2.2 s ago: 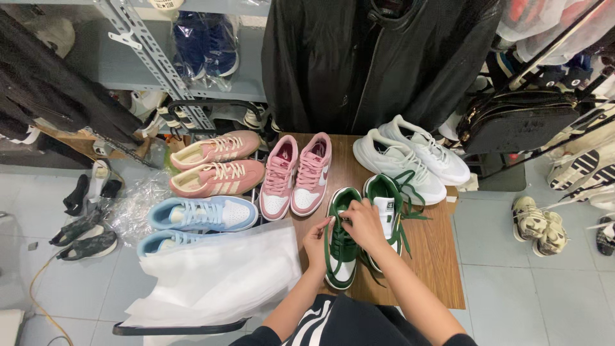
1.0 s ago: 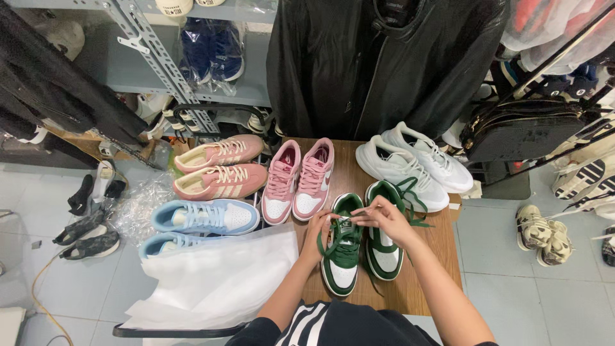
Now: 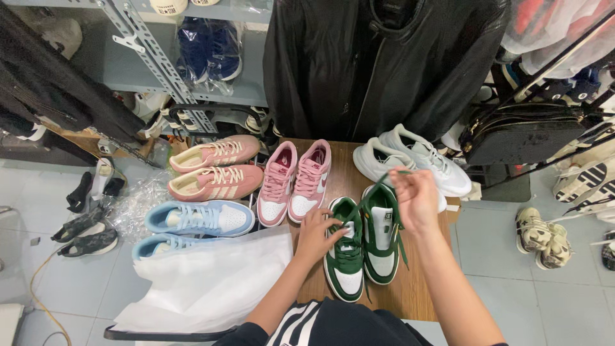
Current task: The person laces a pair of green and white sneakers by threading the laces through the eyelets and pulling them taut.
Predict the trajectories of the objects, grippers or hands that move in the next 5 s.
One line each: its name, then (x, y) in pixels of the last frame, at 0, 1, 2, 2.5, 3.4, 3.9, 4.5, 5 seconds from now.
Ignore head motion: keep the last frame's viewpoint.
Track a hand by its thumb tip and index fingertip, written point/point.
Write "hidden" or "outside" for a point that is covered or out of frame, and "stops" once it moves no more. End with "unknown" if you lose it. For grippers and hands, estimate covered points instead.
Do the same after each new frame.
green shoelace: (357, 221) (345, 252) (345, 252) (344, 254) (340, 249) (343, 252) stops
left hand: (343, 233)/(337, 225) (341, 215)/(343, 216) (353, 223)/(350, 224) (354, 236)/(350, 227) (340, 231)/(338, 227) (342, 235)/(342, 226) (347, 228)/(343, 228) (342, 221)/(342, 220)
right hand: (415, 177)/(414, 176) (356, 238)/(357, 229) (356, 237)/(358, 231) (380, 245)/(379, 256) (352, 228)/(351, 226) (346, 227)/(346, 225) (356, 241)/(360, 237) (360, 245)/(358, 240)

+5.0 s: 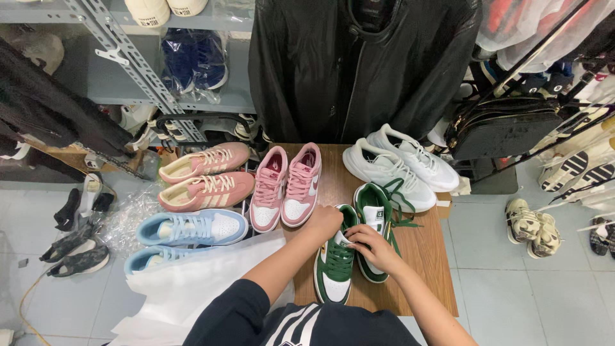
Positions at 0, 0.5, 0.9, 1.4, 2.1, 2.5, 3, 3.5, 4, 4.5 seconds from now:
left hand: (334, 222)/(334, 222) (342, 224)/(338, 223) (341, 229)/(337, 231) (343, 226)/(343, 222) (346, 225)/(346, 227) (341, 229)/(335, 234) (337, 235)/(334, 233) (341, 238)/(339, 235) (342, 233)/(339, 234) (337, 240)/(333, 233)

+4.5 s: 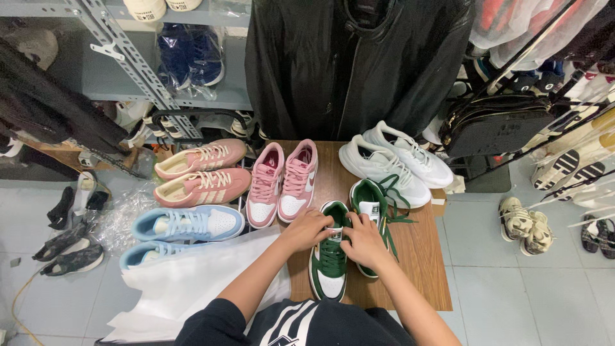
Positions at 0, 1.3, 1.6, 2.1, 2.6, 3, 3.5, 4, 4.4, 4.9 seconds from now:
green and white sneaker: (330, 253) (328, 250) (329, 251) (321, 216) (332, 219) stops
green and white sneaker: (369, 221) (369, 221) (369, 221) (367, 222) (370, 223) (377, 223) (391, 231) (385, 234) stops
green shoelace: (331, 255) (330, 251) (331, 254) (322, 216) (331, 222) stops
green shoelace: (394, 200) (394, 200) (394, 200) (394, 200) (394, 200) (394, 200) (407, 201) (410, 255) (394, 223) (390, 241)
left hand: (334, 234)/(329, 228) (348, 217)/(334, 229) (337, 230)/(332, 230) (332, 195)/(329, 192) (356, 245)/(361, 233) (380, 208)/(372, 203) (390, 208)/(386, 199) (419, 254)/(418, 238) (325, 215)/(328, 210) (402, 251)/(393, 219)
right hand: (344, 243)/(345, 234) (339, 229)/(340, 229) (350, 243)/(354, 231) (349, 258)/(363, 242) (355, 262)/(384, 238) (365, 262)/(395, 234) (409, 236)/(418, 222) (426, 248)/(416, 244) (517, 220)/(500, 231) (453, 238)/(444, 247)

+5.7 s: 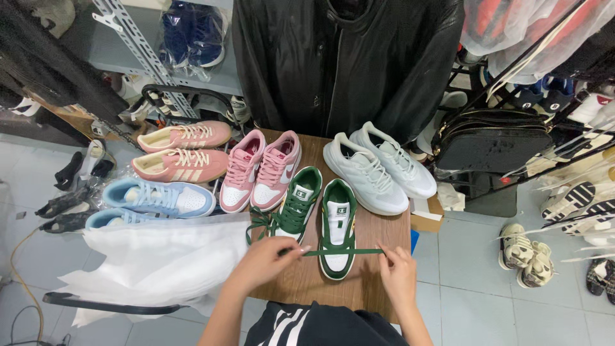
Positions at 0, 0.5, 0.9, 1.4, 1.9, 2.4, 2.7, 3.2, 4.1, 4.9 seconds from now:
green shoelace: (322, 252) (314, 253) (318, 255) (342, 251) (342, 252) (345, 240) (344, 240) (343, 243) (346, 239) (342, 238)
left hand: (302, 252)/(296, 259) (274, 263)/(271, 261) (304, 251)/(303, 243) (340, 242)/(339, 235) (338, 243)/(343, 237) (338, 241)/(344, 235) (338, 239)/(343, 236) (339, 238)/(341, 235) (336, 227)/(335, 221) (343, 245)/(340, 236)
right hand: (381, 254)/(379, 242) (379, 250)/(380, 245) (364, 247)/(368, 241) (349, 240)/(352, 235) (350, 252)/(348, 238) (353, 250)/(347, 226) (350, 248)/(345, 232) (348, 245)/(347, 234) (352, 261)/(349, 236) (353, 234)/(347, 231)

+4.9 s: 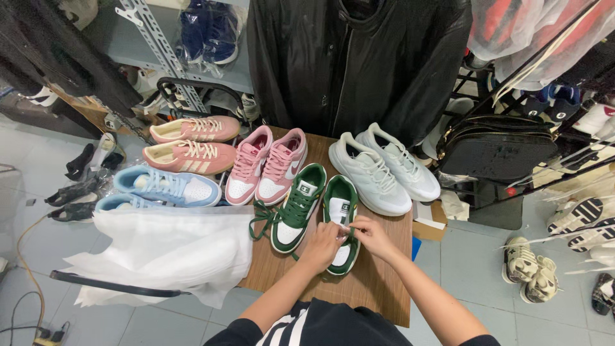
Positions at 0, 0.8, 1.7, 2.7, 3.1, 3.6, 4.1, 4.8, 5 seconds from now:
green shoelace: (343, 235) (364, 200) (355, 220) (352, 234) (347, 239) (339, 230) (351, 227) (369, 203) (370, 197)
left hand: (344, 240)/(341, 231) (349, 235)/(352, 229) (346, 236)/(343, 215) (352, 271)/(336, 231) (342, 280)/(323, 275) (270, 227)/(263, 206) (346, 267)/(332, 226) stops
right hand: (354, 231)/(348, 228) (389, 190)/(387, 180) (351, 243)/(360, 228) (360, 219)/(361, 219) (373, 222)/(372, 220) (366, 221)/(365, 220) (351, 229)/(351, 229) (427, 148)/(428, 147) (412, 143)/(415, 143)

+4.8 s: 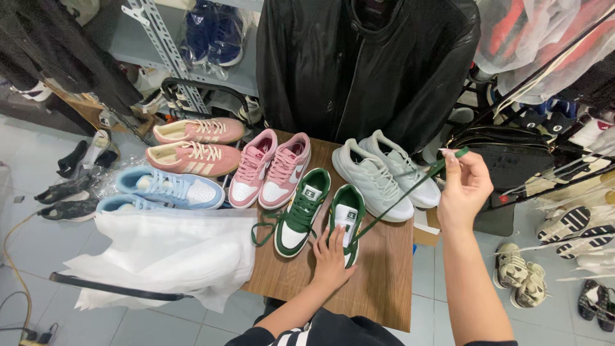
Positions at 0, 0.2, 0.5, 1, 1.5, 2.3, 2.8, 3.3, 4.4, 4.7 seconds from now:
green and white sneaker: (344, 226) (346, 227) (346, 227) (348, 230) (350, 233) (350, 233) (349, 233) (349, 235) (354, 240) (354, 240)
green shoelace: (389, 210) (392, 204) (391, 201) (349, 206) (354, 206) (356, 206) (364, 222) (336, 242) (367, 233) (372, 228)
left hand: (357, 267)/(341, 228) (359, 269)/(345, 231) (358, 267)/(346, 232) (347, 258)/(342, 240) (345, 261)/(342, 247) (351, 261)/(346, 249) (323, 243)/(313, 235) (287, 232)/(280, 219) (325, 236)/(322, 224) (336, 214)/(332, 229)
right hand: (451, 157)/(452, 156) (437, 152)/(440, 153) (425, 166)/(428, 164) (360, 229)/(366, 225) (353, 240)/(356, 237) (355, 214)/(357, 212) (424, 197)/(433, 179) (351, 254)/(353, 251) (425, 237)/(420, 248) (436, 239)/(427, 250)

